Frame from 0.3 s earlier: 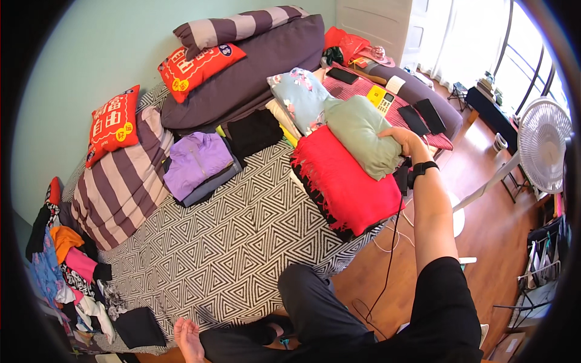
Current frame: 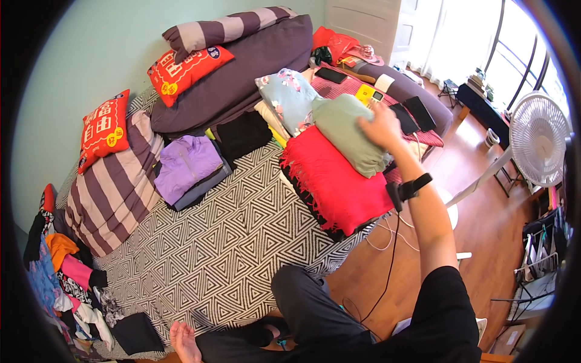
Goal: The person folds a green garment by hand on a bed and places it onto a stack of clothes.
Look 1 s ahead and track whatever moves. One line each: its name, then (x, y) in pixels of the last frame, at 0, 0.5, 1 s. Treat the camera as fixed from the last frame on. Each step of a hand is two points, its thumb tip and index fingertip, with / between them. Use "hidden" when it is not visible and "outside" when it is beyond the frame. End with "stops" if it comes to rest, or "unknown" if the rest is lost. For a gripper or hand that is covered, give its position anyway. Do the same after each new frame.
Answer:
right hand: (357, 120)/(372, 100) (338, 151)/(348, 119) (317, 264)/(313, 247)

